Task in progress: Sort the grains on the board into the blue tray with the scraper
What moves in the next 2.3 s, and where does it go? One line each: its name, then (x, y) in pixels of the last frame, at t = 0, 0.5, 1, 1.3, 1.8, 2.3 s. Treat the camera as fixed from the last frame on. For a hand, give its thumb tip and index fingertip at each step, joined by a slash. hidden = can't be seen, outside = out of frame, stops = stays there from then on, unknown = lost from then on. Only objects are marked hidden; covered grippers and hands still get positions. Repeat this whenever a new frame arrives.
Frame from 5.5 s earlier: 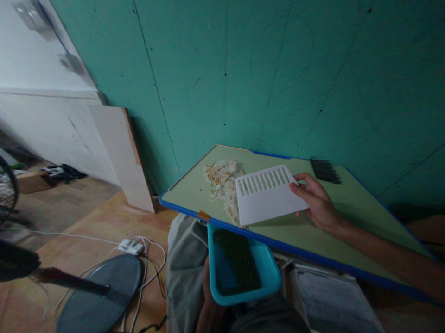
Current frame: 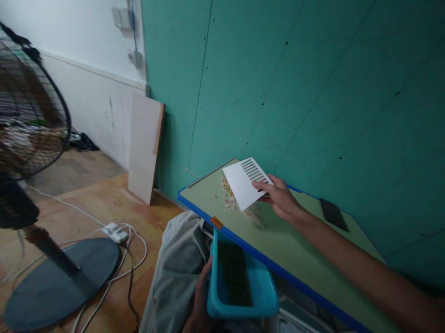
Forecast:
white slotted scraper: (247, 182) (230, 186) (247, 185) (251, 186) (255, 188) (260, 188)
pile of mixed grains: (234, 200) (234, 200) (242, 206) (241, 202) (241, 200) (242, 198)
right hand: (251, 183)/(255, 179) (233, 186)/(236, 183) (250, 186)/(253, 183) (254, 187)/(256, 185) (260, 190)/(261, 189) (264, 191)/(266, 189)

